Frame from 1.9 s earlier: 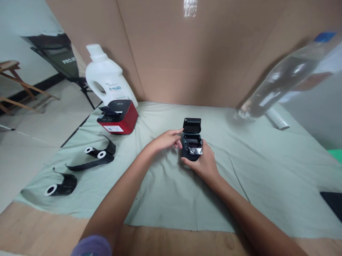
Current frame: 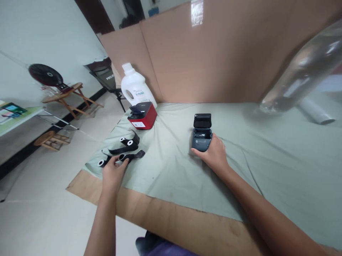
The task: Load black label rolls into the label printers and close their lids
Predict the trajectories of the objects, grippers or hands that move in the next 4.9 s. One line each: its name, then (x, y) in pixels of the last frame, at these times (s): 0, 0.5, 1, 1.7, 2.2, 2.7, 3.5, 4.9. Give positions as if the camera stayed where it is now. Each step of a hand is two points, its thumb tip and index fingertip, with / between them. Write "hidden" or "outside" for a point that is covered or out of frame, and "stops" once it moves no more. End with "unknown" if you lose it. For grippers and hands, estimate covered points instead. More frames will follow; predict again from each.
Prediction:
small black label printer: (201, 138) (201, 138) (201, 137) (196, 123) (196, 123) (196, 123) (195, 123) (194, 131)
black label roll with long strip: (132, 144) (132, 144) (129, 129) (205, 136) (200, 128) (201, 130) (201, 131) (203, 149)
left hand: (128, 159)/(122, 157) (134, 141)/(129, 145) (134, 131)/(129, 125) (208, 140)/(202, 134) (210, 153)/(204, 153) (214, 157)/(207, 166) (208, 151)/(201, 159) (207, 160)/(198, 169)
right hand: (193, 148)/(206, 136) (193, 148)/(206, 137) (195, 145)/(211, 129) (208, 134)/(205, 135) (201, 128)/(201, 127) (205, 129)/(202, 129) (207, 125)/(207, 125) (204, 137)/(208, 130)

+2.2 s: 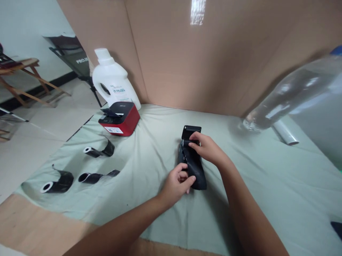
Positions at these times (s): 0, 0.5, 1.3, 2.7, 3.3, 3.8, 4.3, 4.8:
small black label printer: (187, 149) (187, 149) (187, 147) (186, 155) (185, 158) (184, 159) (227, 145) (281, 155)
black label roll with long strip: (189, 144) (189, 145) (190, 146) (191, 170) (191, 172) (191, 172) hidden hidden
left hand: (199, 177)/(191, 173) (202, 181)/(193, 189) (196, 172)/(188, 180) (194, 184)/(183, 195) (193, 187)/(186, 197) (193, 188)/(186, 197) (191, 200)/(191, 196) (190, 200)/(192, 195)
right hand: (190, 143)/(189, 142) (193, 144)/(191, 143) (196, 139)/(195, 139) (192, 152)/(196, 144) (186, 149)/(187, 141) (182, 150)/(186, 141) (221, 143)/(230, 130) (270, 145)/(281, 137)

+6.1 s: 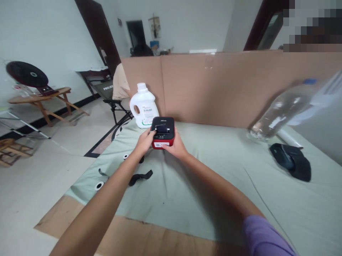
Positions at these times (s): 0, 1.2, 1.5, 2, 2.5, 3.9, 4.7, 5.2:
red and black label printer: (163, 132) (213, 160) stops
left hand: (155, 132)/(158, 128) (207, 171)/(198, 154) (209, 176)/(199, 156) (204, 176)/(206, 163) (206, 175)/(205, 163) (203, 174)/(209, 168) (197, 170)/(203, 167) (197, 172)/(208, 159)
right hand: (160, 145)/(170, 125) (212, 179)/(231, 156) (212, 181)/(233, 157) (218, 180)/(237, 161) (219, 180)/(226, 165) (219, 180)/(224, 163) stops

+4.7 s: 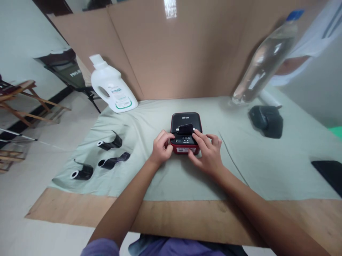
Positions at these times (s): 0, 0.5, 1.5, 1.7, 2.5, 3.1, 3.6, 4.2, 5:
black label roll with white core: (79, 175) (79, 175) (79, 175) (79, 175) (79, 175) (77, 175) (76, 175) (99, 136) (183, 114)
black label roll with white core: hidden hidden (186, 135) (186, 129) (87, 151) (99, 154) stops
left hand: (169, 144)/(174, 140) (169, 146)/(177, 131) (184, 129)/(187, 129) (184, 133)/(189, 130) (97, 150)/(92, 147) (102, 157)/(98, 149) (88, 171)/(80, 169) (115, 137)/(108, 136) (184, 145)/(181, 159)
right hand: (191, 149)/(191, 133) (191, 149)/(190, 134) (195, 148)/(197, 132) (213, 137)/(210, 130) (208, 136)/(204, 134) (205, 138)/(203, 135) (204, 137)/(203, 135) (206, 121)/(202, 121) (187, 118)/(186, 117)

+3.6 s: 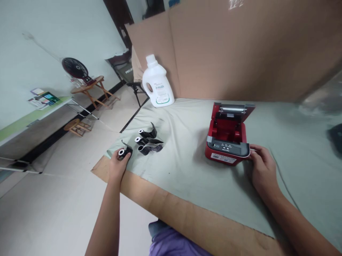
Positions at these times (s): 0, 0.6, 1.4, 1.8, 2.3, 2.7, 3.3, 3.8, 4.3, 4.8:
black label roll with white core: (123, 153) (150, 127) (236, 119) (226, 136) (224, 137) (228, 138) (226, 153) (226, 148) (225, 154) (226, 154)
left hand: (131, 152)/(125, 149) (160, 130)/(154, 128) (228, 154)/(220, 168) (231, 153)/(230, 167) (232, 150)/(236, 166) (232, 151)/(235, 167) (232, 153)/(231, 172) (215, 131)/(205, 140) (216, 134)/(208, 138) (212, 139)/(212, 132)
right hand: (250, 151)/(247, 147) (275, 134)/(268, 134) (237, 125)/(235, 123) (231, 134)/(228, 136) (231, 133)/(226, 136) (250, 115)/(252, 122) (242, 139)/(242, 125) (243, 139)/(247, 122) (243, 140)/(248, 122) (244, 154)/(242, 135)

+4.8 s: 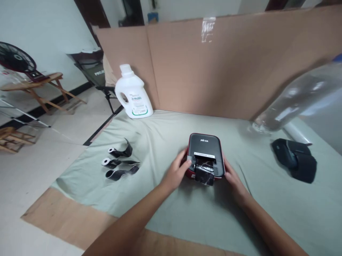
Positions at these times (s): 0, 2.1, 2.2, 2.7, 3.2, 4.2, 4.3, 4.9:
small black label printer: (291, 157) (293, 158) (291, 156) (285, 159) (212, 156) (205, 161) stops
red and black label printer: (205, 156) (136, 124) stops
black label roll with white core: (114, 152) (82, 156) (83, 165) (86, 165) stops
left hand: (190, 159)/(191, 150) (89, 154)/(86, 150) (89, 163)/(87, 161) (92, 162)/(90, 161) (119, 152)/(120, 147) (187, 169)/(196, 153) (187, 168)/(196, 153) (191, 168)/(196, 154)
right hand: (218, 172)/(216, 152) (298, 167)/(321, 164) (288, 157)/(314, 155) (273, 149)/(299, 143) (202, 157)/(212, 139) (219, 163)/(213, 157) stops

